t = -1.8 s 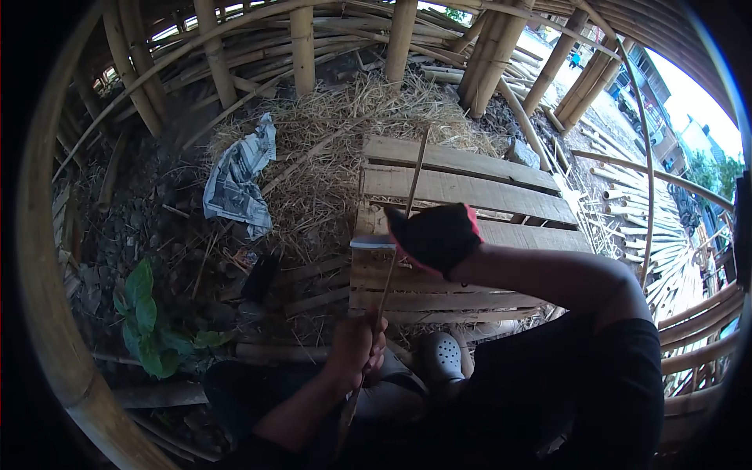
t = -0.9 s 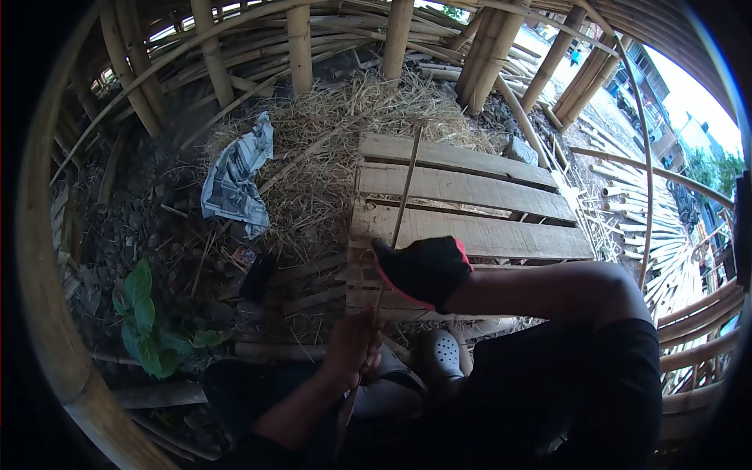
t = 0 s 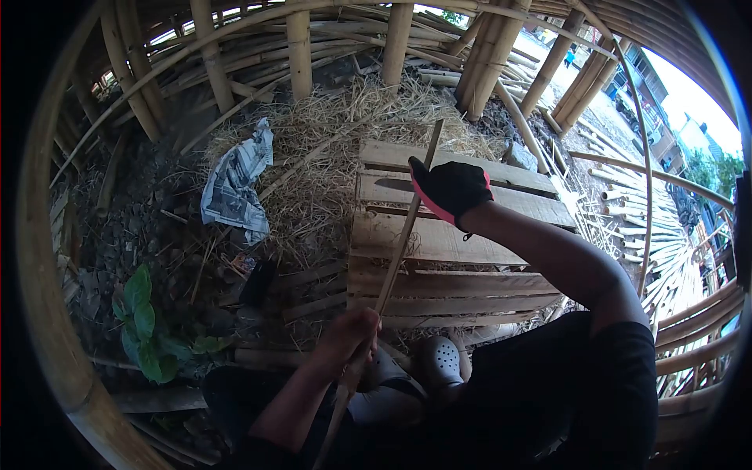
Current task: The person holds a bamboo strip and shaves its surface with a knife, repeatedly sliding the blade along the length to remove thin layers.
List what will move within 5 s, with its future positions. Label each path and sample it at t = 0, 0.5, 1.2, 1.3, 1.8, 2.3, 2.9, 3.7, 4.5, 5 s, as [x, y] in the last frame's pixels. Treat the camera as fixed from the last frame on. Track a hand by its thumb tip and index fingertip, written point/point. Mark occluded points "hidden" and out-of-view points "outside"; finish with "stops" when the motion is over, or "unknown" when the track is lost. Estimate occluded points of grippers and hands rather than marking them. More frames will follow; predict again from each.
long thin bamboo strip: [391, 275] [386, 283] [381, 293] [381, 293] [381, 293] [381, 292] [386, 282] [401, 265] [389, 274] [389, 277]
knife with steel blade: [409, 187] [398, 217] [412, 204] [392, 242] [393, 240] [403, 214] [391, 208] [454, 132] [415, 200] [417, 193]
right hand: [414, 164]/[437, 194] [403, 190]/[426, 213] [411, 188]/[431, 220] [401, 214]/[424, 240] [397, 213]/[421, 241] [399, 195]/[422, 222] [394, 190]/[406, 227] [452, 127]/[455, 148] [422, 179]/[440, 206] [423, 176]/[438, 205]

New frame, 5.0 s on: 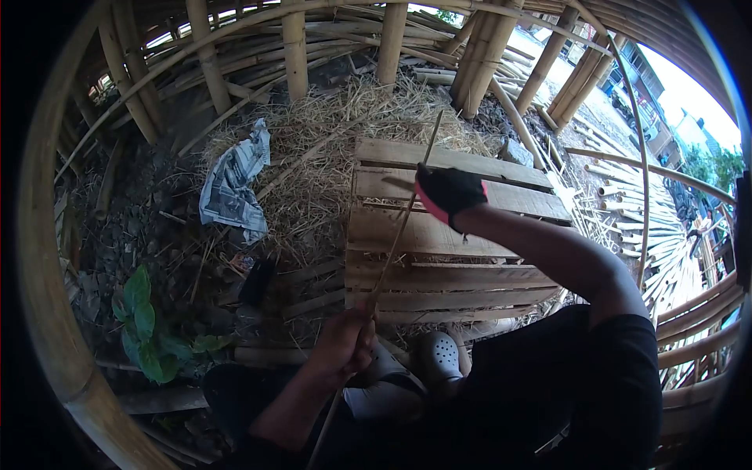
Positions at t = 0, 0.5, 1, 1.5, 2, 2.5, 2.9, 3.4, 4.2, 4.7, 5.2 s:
knife with steel blade: [412, 188] [405, 197] [378, 256] [393, 226] [397, 198] [368, 216] [398, 237] [413, 159] [419, 173] [415, 177] [412, 175]
right hand: [418, 171]/[433, 200] [408, 172]/[429, 204] [383, 230]/[405, 254] [396, 205]/[422, 226] [390, 177]/[419, 219] [375, 223]/[387, 219] [417, 222]/[419, 220] [420, 157]/[428, 159] [416, 172]/[437, 194] [416, 173]/[428, 193] [412, 178]/[436, 198]

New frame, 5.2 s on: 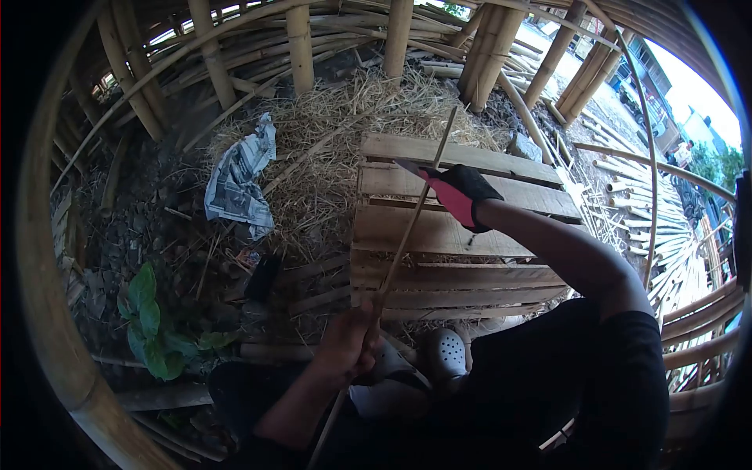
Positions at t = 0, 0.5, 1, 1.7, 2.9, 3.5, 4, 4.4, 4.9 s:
knife with steel blade: [421, 170] [420, 174] [427, 169] [419, 175] [419, 180] [407, 213] [414, 203] [415, 201] [399, 231]
right hand: [421, 174]/[445, 194] [422, 166]/[448, 195] [434, 145]/[449, 171] [430, 152]/[443, 174] [429, 166]/[441, 193] [415, 186]/[432, 213] [425, 176]/[438, 206] [422, 173]/[438, 203] [407, 194]/[430, 216]

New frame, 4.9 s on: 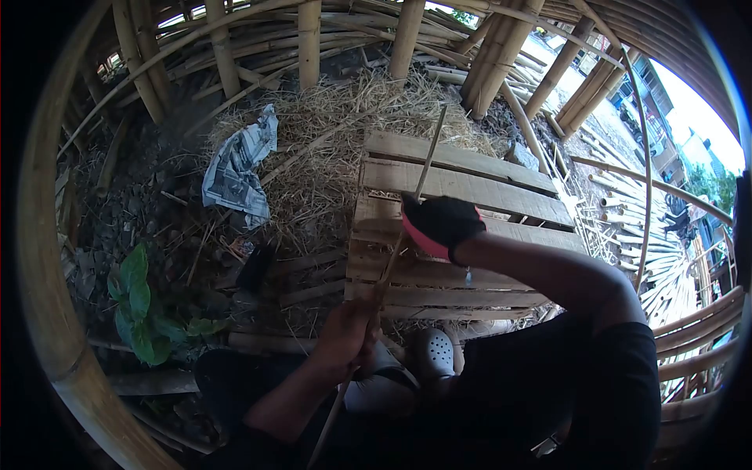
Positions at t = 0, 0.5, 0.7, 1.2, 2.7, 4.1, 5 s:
long thin bamboo strip: [391, 262] [395, 266] [395, 267] [395, 268] [393, 269] [412, 251] [391, 247]
knife with steel blade: [397, 226] [410, 205] [411, 208] [409, 209] [406, 214] [426, 172] [417, 183]
left hand: [369, 292]/[380, 309] [373, 293]/[384, 310] [371, 295]/[383, 312] [373, 296]/[384, 312] [376, 294]/[384, 310] [375, 346]/[382, 360] [353, 302]/[364, 330]
right hand: [409, 190]/[428, 214] [421, 177]/[439, 198] [424, 179]/[441, 209] [420, 182]/[436, 207] [412, 198]/[423, 191] [438, 151]/[452, 183] [426, 172]/[432, 159]

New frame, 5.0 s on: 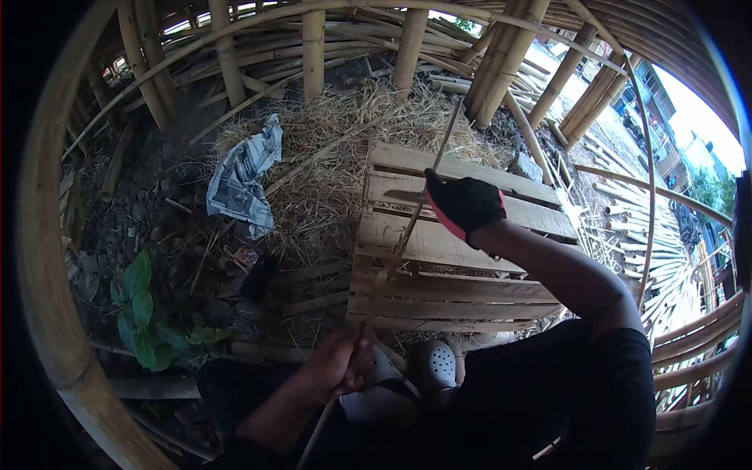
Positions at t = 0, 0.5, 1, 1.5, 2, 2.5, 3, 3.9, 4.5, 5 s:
long thin bamboo strip: [394, 262] [390, 263] [387, 266] [387, 269] [390, 270] [388, 266] [386, 265] [391, 271] [380, 278] [380, 276]
knife with steel blade: [419, 197] [412, 208] [418, 199] [413, 195] [409, 204] [405, 225] [408, 220] [357, 257] [346, 269] [345, 271]
left hand: [355, 316]/[366, 344] [356, 311]/[366, 338] [356, 313]/[367, 338] [358, 311]/[367, 336] [358, 314]/[368, 339] [360, 311]/[370, 337] [358, 311]/[366, 334] [361, 315]/[377, 314] [351, 302]/[366, 320] [370, 337]/[373, 329]
right hand: [429, 187]/[435, 173] [421, 188]/[438, 215] [424, 184]/[438, 196] [420, 172]/[437, 201] [420, 200]/[418, 179] [416, 235]/[408, 225] [411, 242]/[423, 237] [350, 291]/[387, 249] [334, 296]/[372, 266] [335, 310]/[373, 268]

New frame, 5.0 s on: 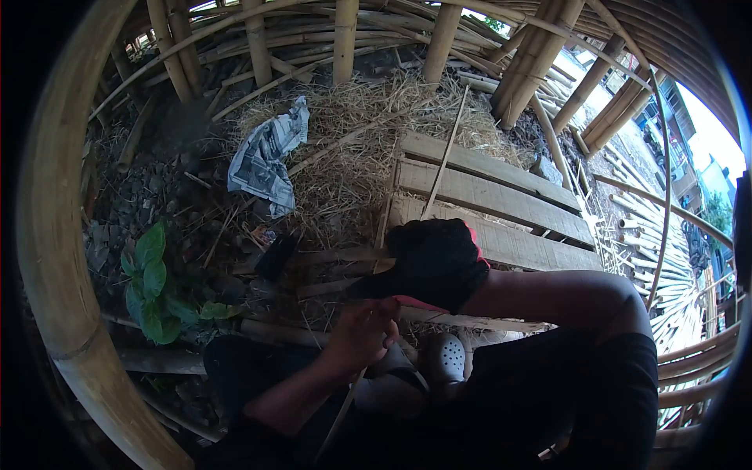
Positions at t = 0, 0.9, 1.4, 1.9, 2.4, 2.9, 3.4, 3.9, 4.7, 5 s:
knife with steel blade: [378, 253] [359, 255] [350, 269] [337, 289] [344, 288] [363, 238] [359, 252] [380, 201] [439, 182] [443, 185]
left hand: [394, 322]/[398, 314] [373, 285]/[382, 282] [375, 290]/[379, 279] [372, 304]/[376, 294] [384, 314]/[392, 306] [367, 293]/[380, 314] [376, 290]/[379, 308] [360, 281]/[362, 285] [404, 303]/[409, 294] [408, 303]/[411, 296]
right hand: [366, 291]/[405, 252] [365, 300]/[369, 243] [376, 290]/[361, 264] [370, 301]/[354, 284] [374, 330]/[349, 299] [369, 268]/[377, 205] [369, 280]/[377, 204] [373, 235]/[400, 186] [443, 169]/[455, 203] [446, 167]/[457, 207]

